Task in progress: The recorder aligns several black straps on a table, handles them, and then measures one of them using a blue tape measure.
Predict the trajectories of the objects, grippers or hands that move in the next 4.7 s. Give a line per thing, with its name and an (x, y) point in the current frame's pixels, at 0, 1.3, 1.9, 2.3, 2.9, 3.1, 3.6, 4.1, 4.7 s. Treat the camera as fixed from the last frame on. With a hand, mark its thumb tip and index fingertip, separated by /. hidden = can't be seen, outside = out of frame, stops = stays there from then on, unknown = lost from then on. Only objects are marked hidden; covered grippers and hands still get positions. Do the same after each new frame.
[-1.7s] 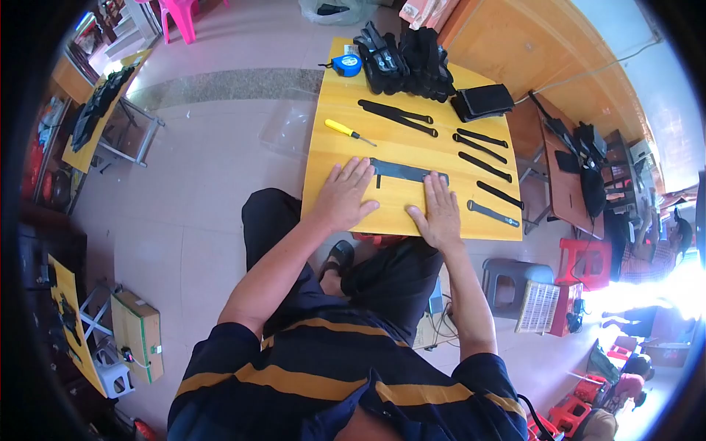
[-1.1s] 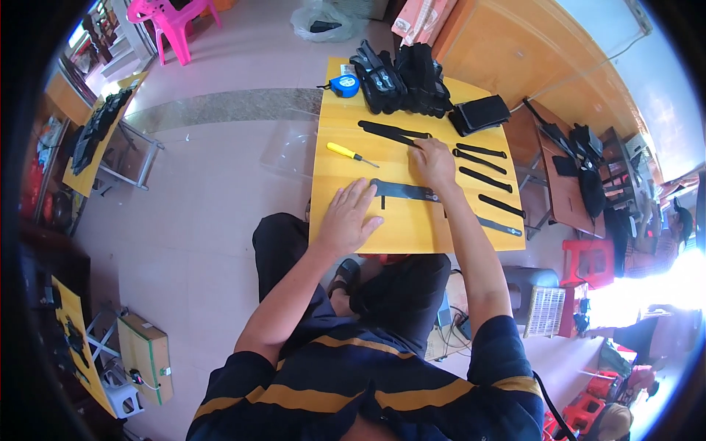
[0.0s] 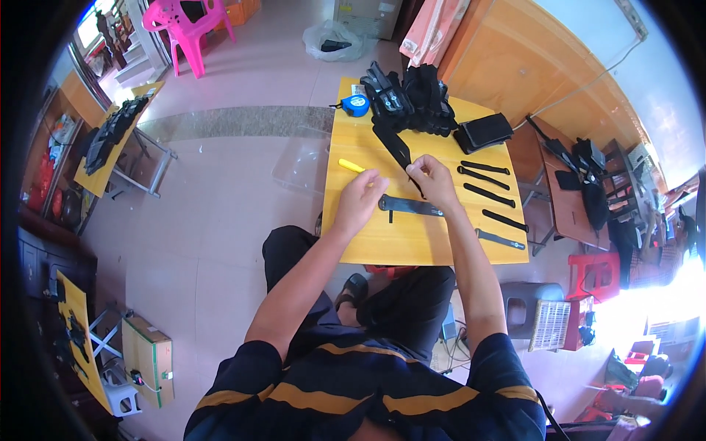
black hook-and-loop strap: (399, 158) (378, 258) (391, 239) (397, 263) (406, 251) (407, 236) (416, 221) (417, 216) (416, 215)
black hook-and-loop strap: (397, 142) (413, 152) (399, 149) stops
left hand: (385, 182)/(378, 173) (383, 255)/(388, 267) (380, 246)/(371, 244) (388, 269)/(380, 259) (368, 244)/(366, 255) (368, 227)/(370, 237) (375, 218)/(373, 225) (375, 215)/(369, 219) (375, 211)/(370, 215)
right hand: (408, 168)/(413, 172) (415, 153)/(417, 151) (443, 207)/(414, 221) (425, 256)/(421, 255) (448, 245)/(443, 243) (447, 235)/(446, 235) (453, 223)/(453, 225) (456, 220)/(455, 220) (455, 218)/(454, 220)

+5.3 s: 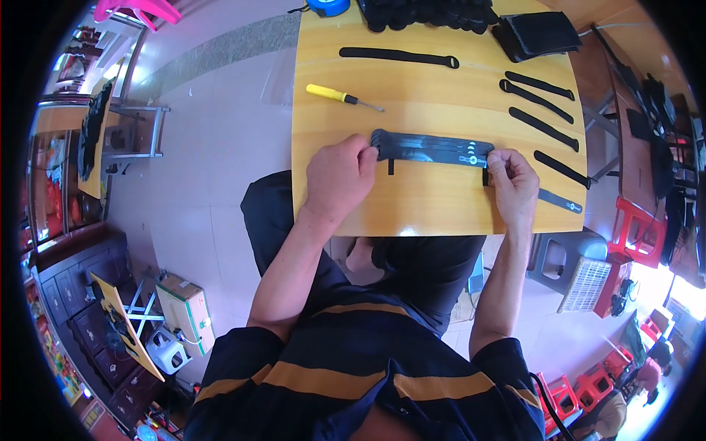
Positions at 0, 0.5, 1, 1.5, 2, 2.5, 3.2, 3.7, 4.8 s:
left hand: (371, 150)/(364, 160) (371, 148)/(363, 158) (371, 149)/(363, 158) (370, 148)/(362, 157) (371, 147)/(362, 156) (376, 150)/(364, 159) (392, 186)/(387, 143) (393, 191)/(385, 143) (363, 178)/(368, 141)
right hand: (491, 156)/(491, 157) (491, 153)/(491, 155) (491, 152)/(492, 155) (488, 151)/(491, 155) (489, 150)/(492, 155) (493, 154)/(503, 157) (380, 198)/(401, 147) (427, 189)/(473, 148) (373, 187)/(400, 137)

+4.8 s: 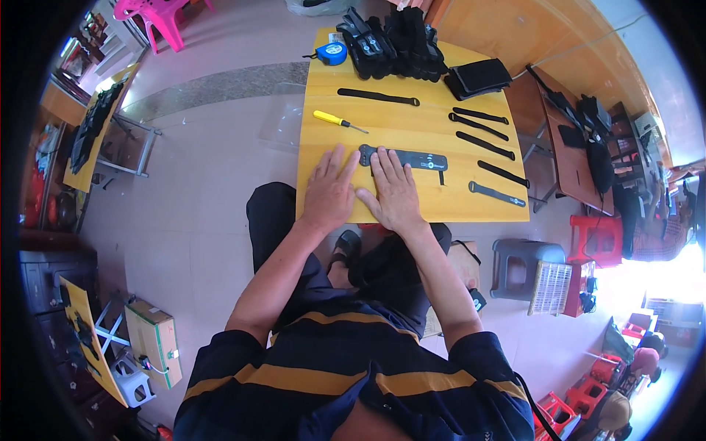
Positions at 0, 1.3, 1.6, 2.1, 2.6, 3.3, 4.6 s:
black hook-and-loop strap: (378, 96) (378, 96) (378, 98) (391, 117) (367, 196) (378, 259) (408, 187)
left hand: (350, 186)/(356, 155) (356, 184)/(355, 153) (359, 186)/(356, 153) (361, 178)/(351, 149) (369, 181)/(384, 200) (369, 223)/(382, 247) (357, 181)/(357, 185)
right hand: (358, 192)/(378, 155) (413, 128)/(423, 111) (406, 106)/(407, 98) (418, 136)/(415, 123) (387, 232)/(382, 223) (377, 267)/(374, 257) (444, 198)/(446, 194)

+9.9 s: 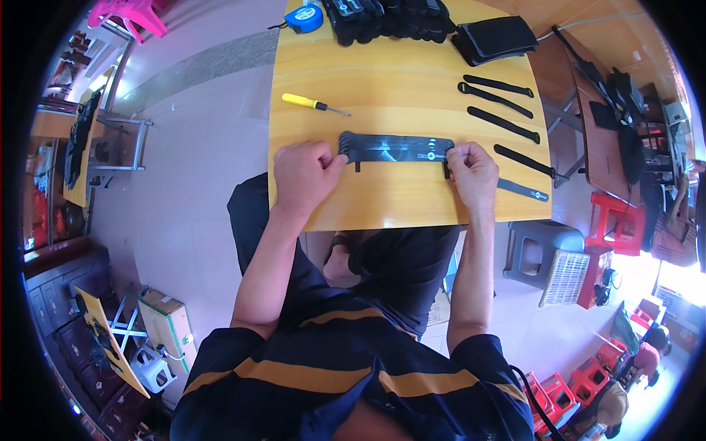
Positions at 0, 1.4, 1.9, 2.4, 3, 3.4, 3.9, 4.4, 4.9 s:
gray-backed strap with white logo: (517, 189) (517, 189) (517, 189) (517, 189) (517, 189) (517, 189) (505, 179) (481, 205) (404, 212)
left hand: (343, 161)/(325, 169) (371, 208)/(353, 148) (366, 197)/(344, 145) (361, 191)/(343, 142) (338, 183)/(340, 145) (386, 191)/(390, 157) (438, 221)/(447, 194) (436, 197)/(433, 158) (368, 196)/(367, 189)
right hand: (450, 152)/(451, 156) (346, 198)/(370, 145) (387, 180)/(441, 146) (385, 166)/(435, 143) (375, 181)/(409, 141) (471, 183)/(503, 167) (508, 177)/(512, 171) (491, 207)/(496, 205) (426, 216)/(433, 210)

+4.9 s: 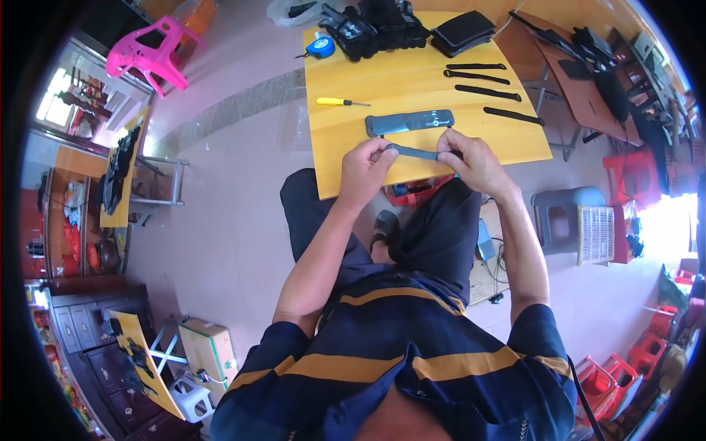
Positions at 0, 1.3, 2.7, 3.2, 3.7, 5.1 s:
gray-backed strap with white logo: (422, 154) (411, 134) (410, 139) (410, 139) (413, 140) (414, 132)
left hand: (393, 153)/(392, 151) (367, 138)/(364, 145) (366, 144)/(362, 150) (363, 144)/(359, 150) (366, 145)/(362, 150) (370, 137)/(356, 152)
right hand: (441, 158)/(445, 154) (457, 125)/(455, 127) (454, 133)/(454, 133) (451, 131)/(454, 136) (455, 133)/(459, 137) (381, 167)/(390, 129)

